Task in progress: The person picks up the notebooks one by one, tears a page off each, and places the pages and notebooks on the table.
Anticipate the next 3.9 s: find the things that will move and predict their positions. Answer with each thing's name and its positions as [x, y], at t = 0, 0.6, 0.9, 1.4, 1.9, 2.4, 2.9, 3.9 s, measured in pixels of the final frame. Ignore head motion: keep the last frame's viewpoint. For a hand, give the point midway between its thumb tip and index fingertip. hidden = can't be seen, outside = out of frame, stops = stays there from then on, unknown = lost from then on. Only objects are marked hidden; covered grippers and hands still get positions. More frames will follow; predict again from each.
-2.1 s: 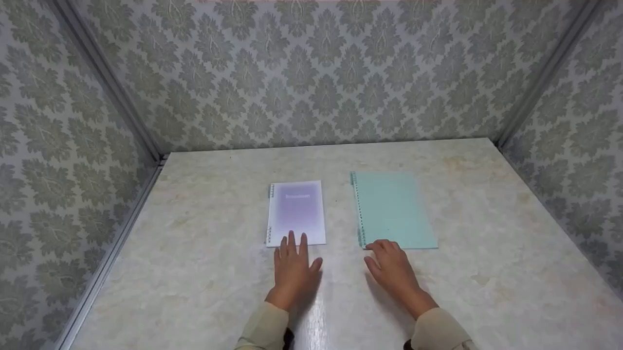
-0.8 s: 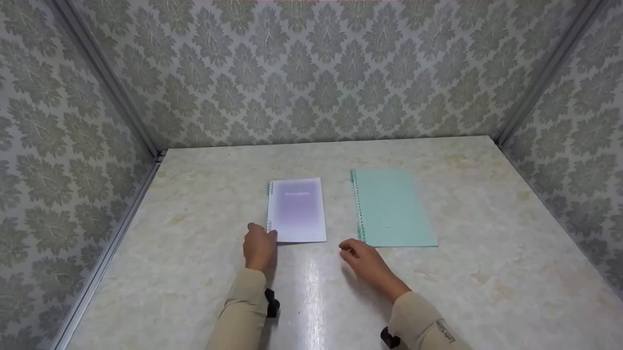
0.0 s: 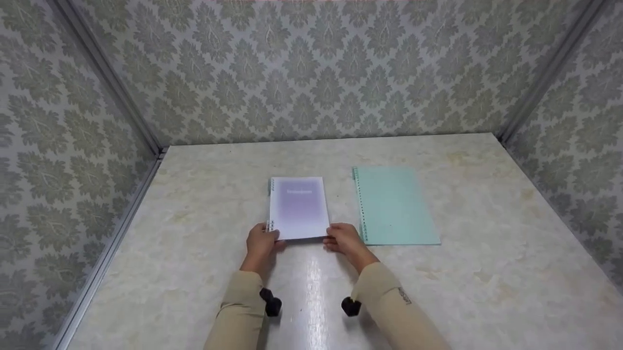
purple spiral notebook: [299, 207] [289, 236] [290, 256] [291, 261] [290, 260] [289, 260] [287, 262] [282, 258]
left hand: [270, 228] [255, 257] [254, 281] [253, 284] [284, 284] [271, 281] [269, 281] [281, 285]
right hand: [323, 226] [315, 260] [316, 283] [320, 289] [309, 279] [287, 270] [303, 262] [296, 243]

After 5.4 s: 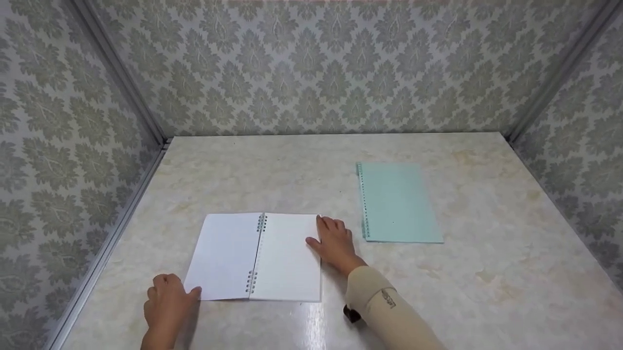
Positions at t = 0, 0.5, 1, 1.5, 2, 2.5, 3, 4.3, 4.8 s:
small white notebook page: [289, 257] [289, 257] [289, 255] [287, 253] [289, 253] [285, 250] [285, 250] [290, 266] [295, 272]
left hand: [181, 284] [204, 266] [237, 240] [240, 239] [249, 228] stops
right hand: [307, 225] [307, 227] [305, 228] [306, 214] [304, 229] [299, 221] [305, 230] [303, 256] [300, 291]

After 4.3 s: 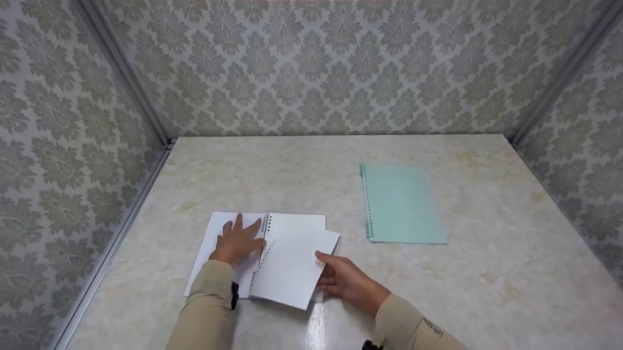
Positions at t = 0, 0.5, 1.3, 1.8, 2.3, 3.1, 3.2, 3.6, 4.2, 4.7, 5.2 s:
purple spiral notebook: [258, 254] [258, 254] [259, 255] [259, 255] [260, 255] [260, 255] [260, 255] [261, 255] [260, 254] [292, 257] [290, 257]
small white notebook page: [295, 266] [300, 273] [318, 288] [348, 287] [378, 306] stops
right hand: [307, 256] [304, 291] [328, 296] [364, 280] [396, 313] [376, 294] [348, 286] [305, 289] [307, 287] [314, 292] [387, 252]

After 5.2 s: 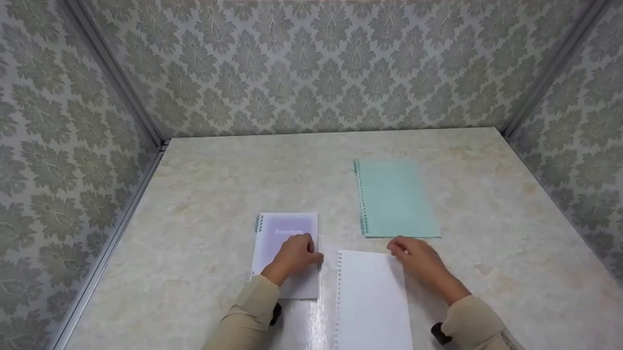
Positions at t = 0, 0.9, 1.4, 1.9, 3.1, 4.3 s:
mint green spiral notebook: [396, 198] [396, 198] [396, 195] [391, 189] [390, 196] [361, 203]
left hand: [310, 252] [311, 253] [321, 241] [377, 216] [366, 203] [293, 220]
right hand: [382, 247] [427, 226] [431, 210] [410, 193] [419, 226] [429, 227]

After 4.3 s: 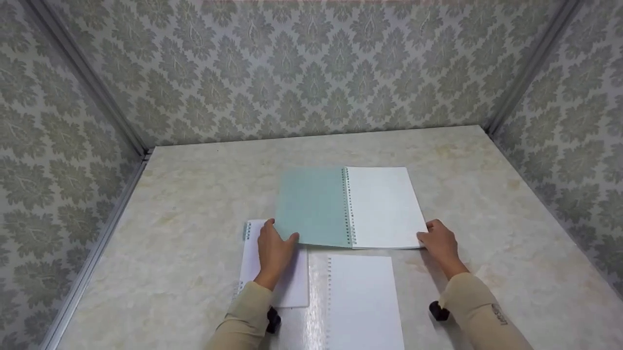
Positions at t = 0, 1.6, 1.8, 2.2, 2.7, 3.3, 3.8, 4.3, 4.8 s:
left hand: [281, 226] [346, 231] [346, 231] [347, 230] stops
right hand: [417, 227] [405, 200] unknown

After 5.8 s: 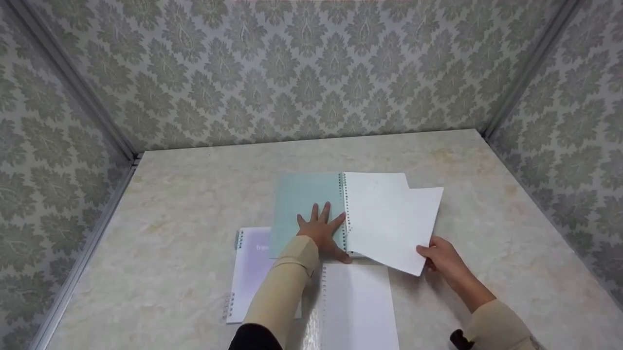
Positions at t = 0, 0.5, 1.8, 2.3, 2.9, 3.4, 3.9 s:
large white notebook page: [393, 227] [408, 235] [425, 271] [441, 255] [476, 239] [466, 241] [461, 242]
right hand: [410, 244] [416, 264] [455, 273] [474, 253] [509, 239] [498, 238] unknown

